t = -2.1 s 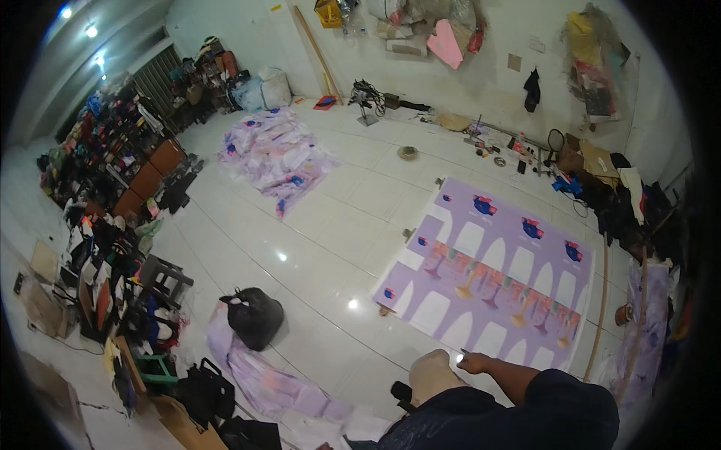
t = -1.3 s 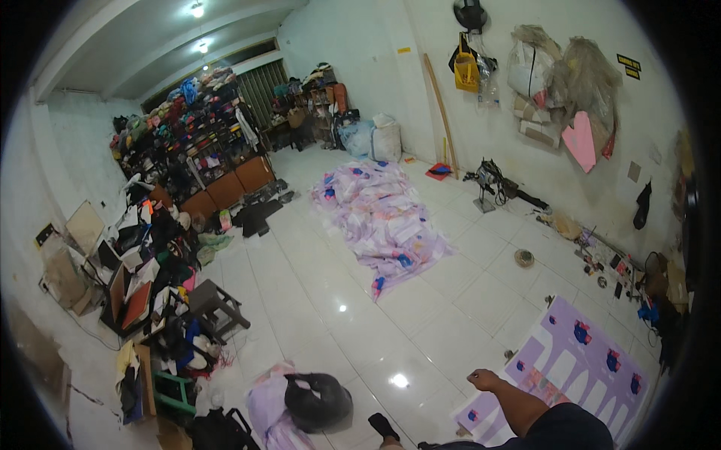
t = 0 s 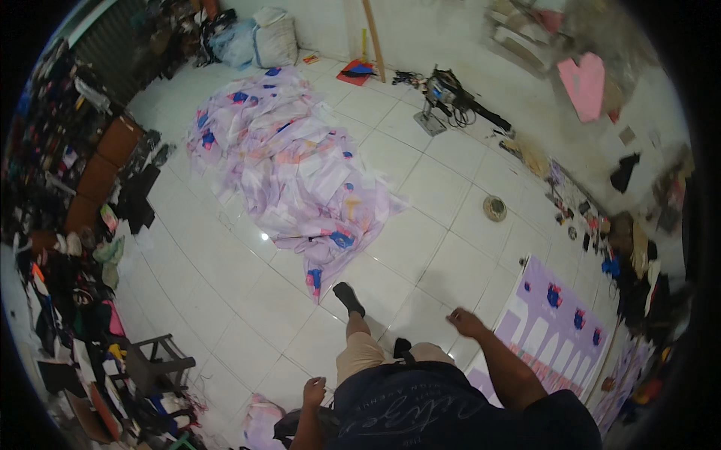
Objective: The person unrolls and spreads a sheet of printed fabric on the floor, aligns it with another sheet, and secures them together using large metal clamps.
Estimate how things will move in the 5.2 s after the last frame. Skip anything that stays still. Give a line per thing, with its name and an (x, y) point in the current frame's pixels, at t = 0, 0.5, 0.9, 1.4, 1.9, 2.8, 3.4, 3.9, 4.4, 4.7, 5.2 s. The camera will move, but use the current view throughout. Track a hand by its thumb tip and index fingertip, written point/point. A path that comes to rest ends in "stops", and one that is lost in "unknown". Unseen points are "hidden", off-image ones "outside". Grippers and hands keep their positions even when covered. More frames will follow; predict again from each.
lilac printed fabric sheet: (321, 219) (321, 219) (321, 219) (326, 212) (240, 136) (324, 271) (502, 405) (578, 443) hidden outside (593, 423)
left hand: (323, 379)/(322, 380) (300, 278)/(298, 281) (341, 238)/(337, 233) (302, 223)/(300, 226) (139, 127)/(134, 125) (311, 280)/(324, 256) (470, 339)/(473, 337) (657, 257)/(662, 250) unknown
right hand: (445, 319)/(452, 318) (380, 310)/(391, 294) (383, 274)/(389, 262) (380, 263)/(388, 257) (367, 271)/(377, 267) (342, 289)/(353, 286) outside unknown

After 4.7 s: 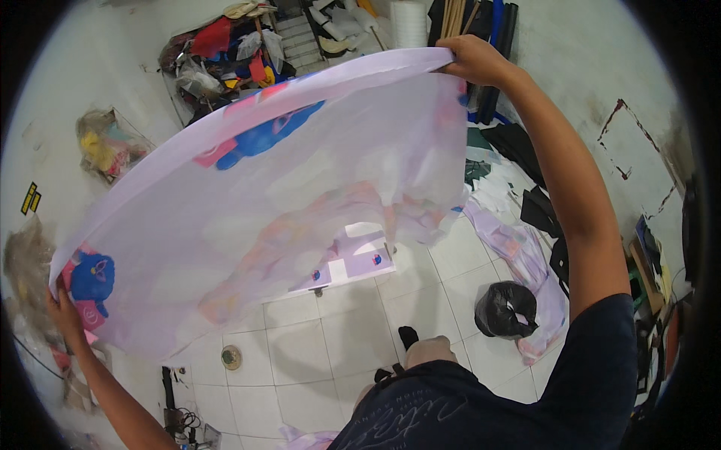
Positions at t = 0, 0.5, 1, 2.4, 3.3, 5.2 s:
lilac printed fabric sheet: (282, 197) (263, 239) (239, 276) (379, 310) (394, 190) (358, 86)
left hand: (59, 284)/(55, 278) (75, 327)/(72, 320) (100, 323)/(94, 323) (248, 396)/(246, 390) (405, 181)/(402, 175) (347, 103)/(341, 102)
right hand: (438, 66)/(437, 55) (432, 105)/(434, 95) (430, 70)/(427, 57) (457, 295)/(455, 290) (460, 216)/(451, 213) (364, 59)/(363, 62)

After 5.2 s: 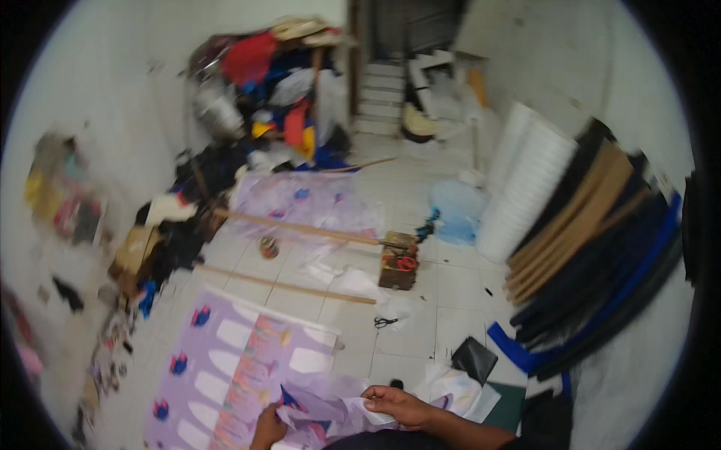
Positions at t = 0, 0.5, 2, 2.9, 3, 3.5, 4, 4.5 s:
lilac printed fabric sheet: (327, 411) (317, 391) outside outside outside outside outside (291, 441)
left hand: (287, 419)/(282, 404) (361, 390)/(328, 381) outside unknown
right hand: (369, 404)/(360, 406) (354, 366)/(348, 369) (370, 428)/(358, 427) (326, 377)/(317, 378) (289, 346)/(278, 347) (439, 350)/(435, 341) (418, 348)/(416, 337) (317, 333)/(314, 329)

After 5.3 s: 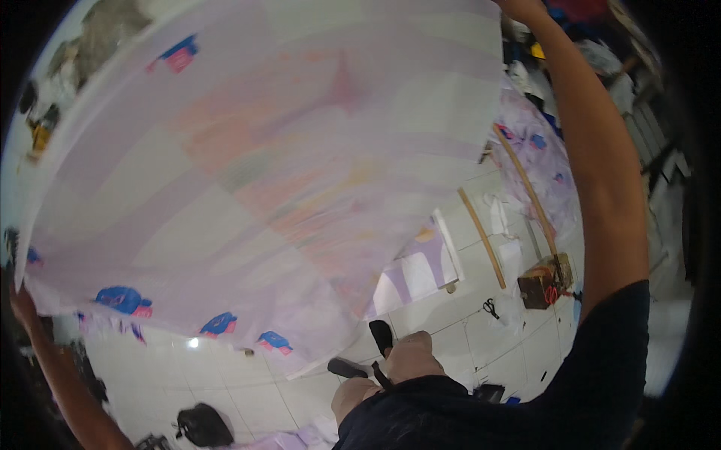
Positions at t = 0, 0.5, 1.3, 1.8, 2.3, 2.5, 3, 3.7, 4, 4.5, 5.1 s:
lilac printed fabric sheet: (270, 180) (176, 255) (107, 335) (101, 336) (203, 377) (246, 375) (284, 361) (321, 349) (314, 352) (288, 380) (300, 393)

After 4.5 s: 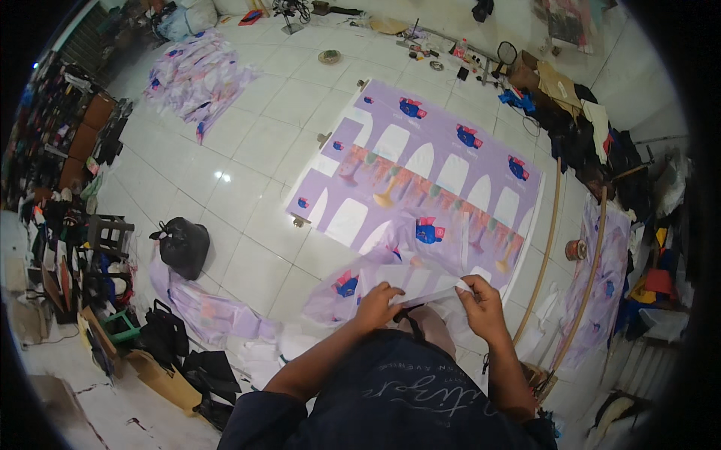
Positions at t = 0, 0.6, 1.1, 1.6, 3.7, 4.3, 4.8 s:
lilac printed fabric sheet: (394, 270) (385, 288) (378, 305) (379, 310) (622, 156) (485, 199) (449, 209)
left hand: (399, 307)/(399, 294) (306, 263)/(301, 255) (261, 305)/(261, 290) (248, 323)/(252, 314) outside (243, 190)/(255, 169) (290, 205)/(300, 190)
right hand: (460, 292)/(458, 289) (470, 352)/(479, 342) (480, 364)/(482, 360) (460, 405)/(467, 390) unknown

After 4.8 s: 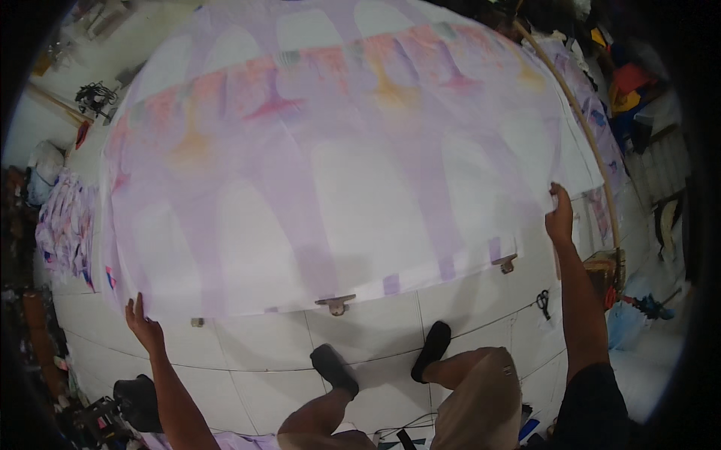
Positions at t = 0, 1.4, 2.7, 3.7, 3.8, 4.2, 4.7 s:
lilac printed fabric sheet: (327, 157) (342, 182) (366, 189) (407, 189) (410, 186) (439, 198) (447, 204)
left hand: (144, 320)/(138, 294) (199, 287)/(194, 275) (246, 306)/(230, 290) (258, 304)/(241, 291) (260, 286)/(250, 269) (447, 271)/(455, 250) (453, 279)/(460, 259)
right hand: (552, 209)/(554, 184) (486, 245)/(485, 240) (479, 256)/(484, 243) (507, 255)/(509, 250) (510, 248)/(513, 243) (505, 252)/(504, 247) (503, 259)/(505, 253)

